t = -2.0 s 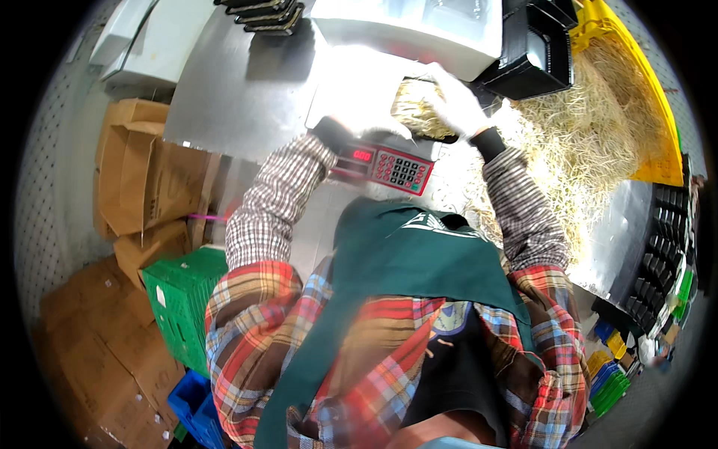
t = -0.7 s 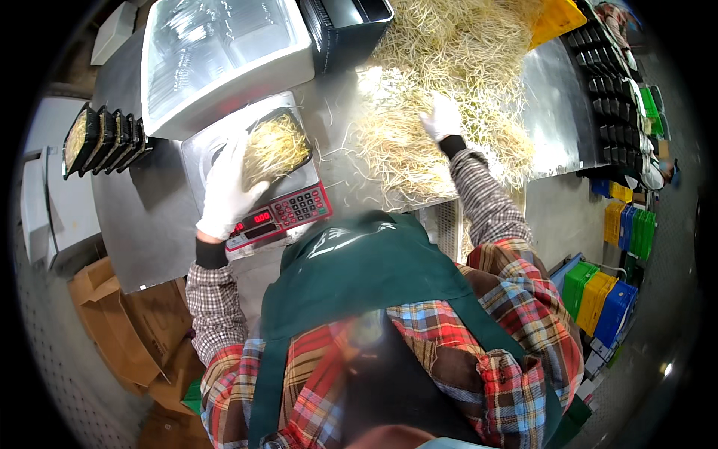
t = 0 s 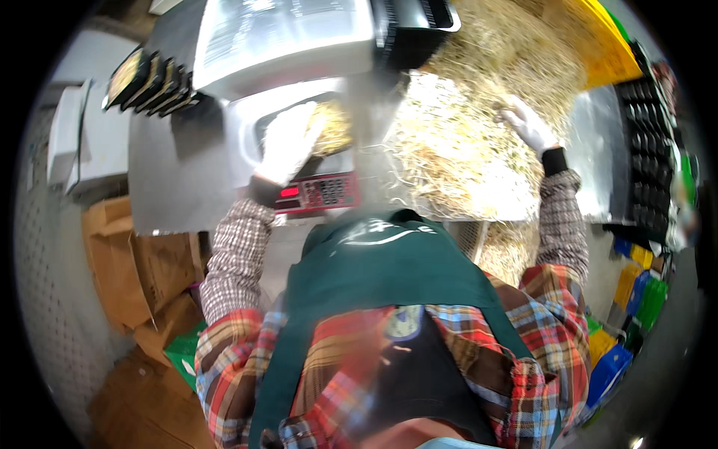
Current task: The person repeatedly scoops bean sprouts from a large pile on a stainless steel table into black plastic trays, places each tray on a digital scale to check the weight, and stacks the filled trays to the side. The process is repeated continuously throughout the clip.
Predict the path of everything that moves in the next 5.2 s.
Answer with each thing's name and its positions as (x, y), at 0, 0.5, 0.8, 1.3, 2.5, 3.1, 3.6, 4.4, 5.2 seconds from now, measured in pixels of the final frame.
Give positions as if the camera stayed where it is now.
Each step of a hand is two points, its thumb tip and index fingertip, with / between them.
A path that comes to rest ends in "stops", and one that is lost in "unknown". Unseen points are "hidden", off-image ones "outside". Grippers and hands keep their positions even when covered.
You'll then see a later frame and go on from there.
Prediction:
left hand: (315, 136)/(317, 115) (311, 133)/(286, 95) (291, 166)/(279, 101) (326, 142)/(313, 103) (303, 140)/(293, 110) (266, 125)/(267, 107) (300, 127)/(283, 102) (312, 131)/(310, 111) (312, 128)/(306, 106)
right hand: (502, 112)/(496, 103) (322, 131)/(314, 108) (347, 133)/(322, 78) (355, 120)/(347, 103) (478, 154)/(479, 152) (460, 91)/(452, 93) (328, 126)/(309, 94) (339, 105)/(334, 81) (365, 105)/(366, 77)

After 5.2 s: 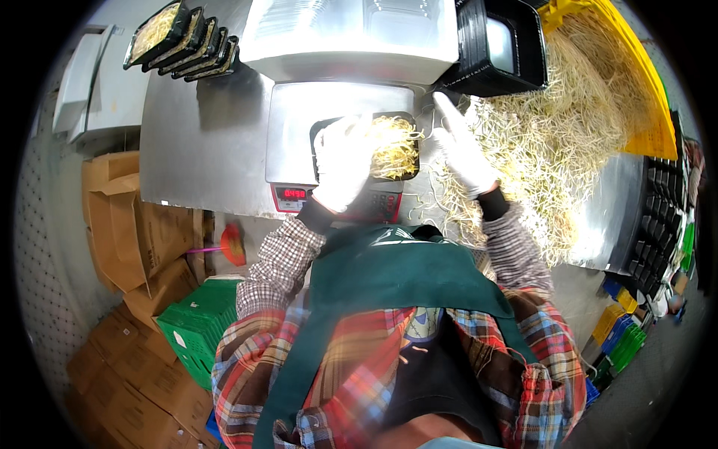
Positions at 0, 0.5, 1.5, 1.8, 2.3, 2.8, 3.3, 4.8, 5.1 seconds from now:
left hand: (369, 142)/(367, 116) (372, 130)/(371, 116) (334, 152)/(338, 100) (344, 155)/(324, 112) (365, 126)/(361, 116) (363, 151)/(348, 118) (381, 156)/(367, 110) (347, 151)/(328, 123) (383, 156)/(364, 112)
right hand: (430, 132)/(436, 100) (373, 131)/(374, 122) (373, 156)/(357, 112) (385, 136)/(392, 98) (368, 129)/(366, 117) (422, 121)/(418, 103) (396, 119)/(393, 106) (391, 136)/(391, 124) (380, 134)/(374, 109)

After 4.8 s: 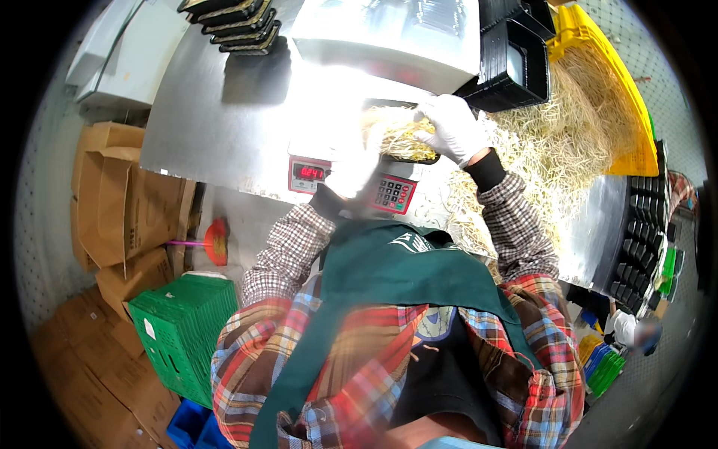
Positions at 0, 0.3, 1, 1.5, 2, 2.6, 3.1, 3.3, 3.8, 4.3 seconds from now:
clear plastic lid: hidden hidden hidden hidden (414, 78) (394, 128) (391, 132) stops
left hand: (379, 131)/(364, 105) (406, 146)/(398, 102) (371, 37)/(385, 14) (345, 14)/(346, 8) (377, 73)/(407, 66) (397, 120)/(392, 95) (398, 127)/(392, 99) (397, 127)/(393, 95) (395, 131)/(388, 96) (347, 100)/(349, 100)
right hand: (420, 125)/(422, 113) (409, 122)/(407, 100) (463, 114)/(463, 100) (477, 151)/(477, 138) (477, 77)/(457, 68) (420, 98)/(420, 94) (425, 111)/(427, 116) (422, 112)/(423, 119) (425, 136)/(434, 139) (428, 131)/(433, 135)

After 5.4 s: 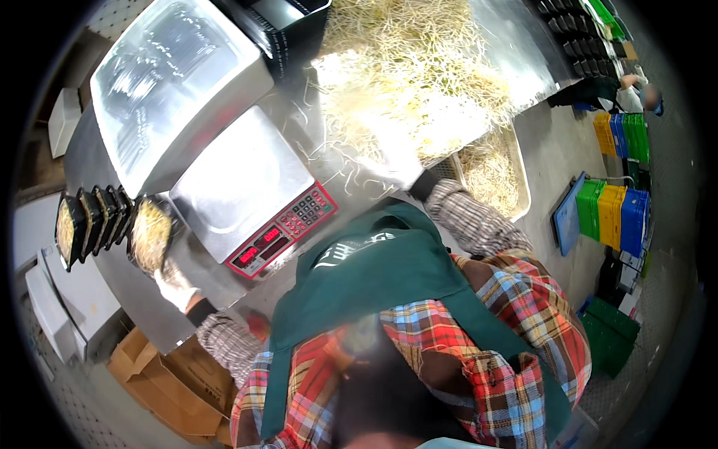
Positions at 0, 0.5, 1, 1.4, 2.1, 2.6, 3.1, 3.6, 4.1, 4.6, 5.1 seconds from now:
black plastic tray of bean sprouts: (150, 233) (163, 248) stops
clear plastic lid: (149, 233) (161, 248) stops
bunch of bean sprouts: (365, 121) (375, 123) (388, 119) (397, 127) (374, 118) (384, 120) (380, 107) (370, 101) (366, 116) (391, 107) (358, 105)
left hand: (157, 269)/(158, 259) (313, 163)/(269, 137) (369, 136)/(349, 109) (384, 150)/(358, 116) (351, 139)/(342, 109) (366, 139)/(358, 115) (365, 132)/(360, 115) (319, 82)/(323, 84) (362, 138)/(340, 112) (370, 120)/(365, 108) (347, 158)/(331, 136)
right hand: (362, 157)/(362, 119) (413, 134)/(397, 100) (409, 126)/(387, 91) (421, 134)/(387, 102) (401, 121)/(367, 87) (413, 132)/(375, 102) (407, 93)/(382, 87) (399, 94)/(382, 66) (391, 117)/(364, 86) (418, 82)/(405, 77) (381, 96)/(367, 72)

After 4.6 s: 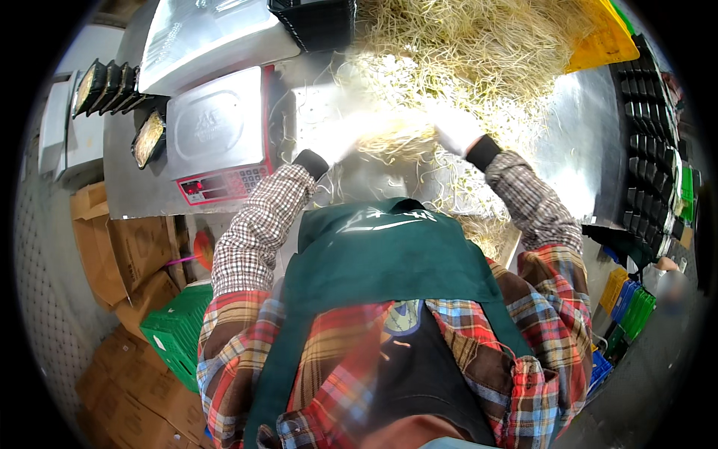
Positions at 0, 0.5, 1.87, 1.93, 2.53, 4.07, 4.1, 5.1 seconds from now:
black plastic tray of bean sprouts: hidden hidden hidden hidden (241, 35) (214, 118) stops
bunch of bean sprouts: (393, 132) (362, 113) (355, 107) (358, 103) (368, 84) (207, 116) (210, 114) (214, 116)
left hand: (360, 133)/(367, 119) (324, 155)/(321, 127) outside outside (263, 66)/(257, 9) (215, 115)/(191, 76) (222, 119)/(201, 80) (172, 101)/(173, 75)
right hand: (439, 123)/(431, 111) (388, 116)/(392, 85) (370, 128)/(373, 86) (372, 124)/(382, 83) (413, 94)/(395, 67) (243, 113)/(218, 73) (249, 113)/(226, 72) (209, 92)/(207, 83)

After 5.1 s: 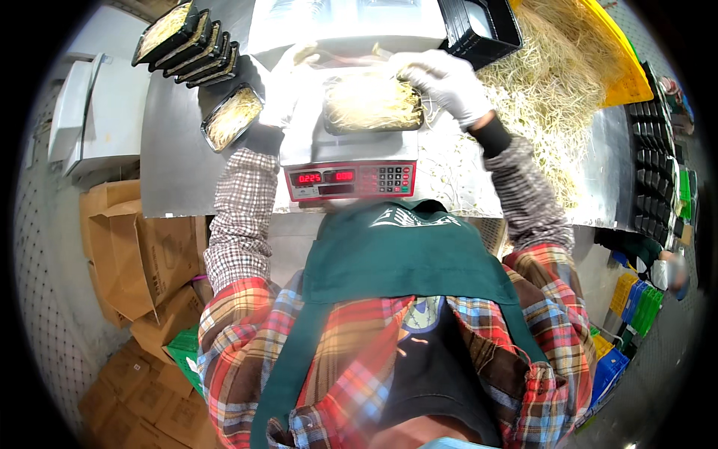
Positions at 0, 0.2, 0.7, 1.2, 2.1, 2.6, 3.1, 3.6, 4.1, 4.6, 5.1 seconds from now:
small handful of bean sprouts: hidden hidden hidden hidden hidden hidden (485, 115) (475, 100) (469, 116) (459, 114) (461, 119)
left hand: (322, 71)/(319, 44) (371, 101)/(359, 57) (354, 121)/(363, 69) (377, 114)/(376, 73) (348, 123)/(343, 64) (374, 120)/(376, 82) (456, 139)/(450, 101) (457, 111)/(440, 93) (469, 104)/(470, 108) (450, 99)/(459, 101) (450, 97)/(463, 98)
right hand: (410, 75)/(403, 66) (400, 101)/(393, 81) (419, 92)/(402, 63) (409, 110)/(388, 66) (398, 102)/(393, 83) (430, 109)/(428, 92) (487, 117)/(492, 117) (474, 104)/(482, 97) (468, 122)/(467, 113) (508, 127)/(504, 118) (469, 139)/(467, 125)

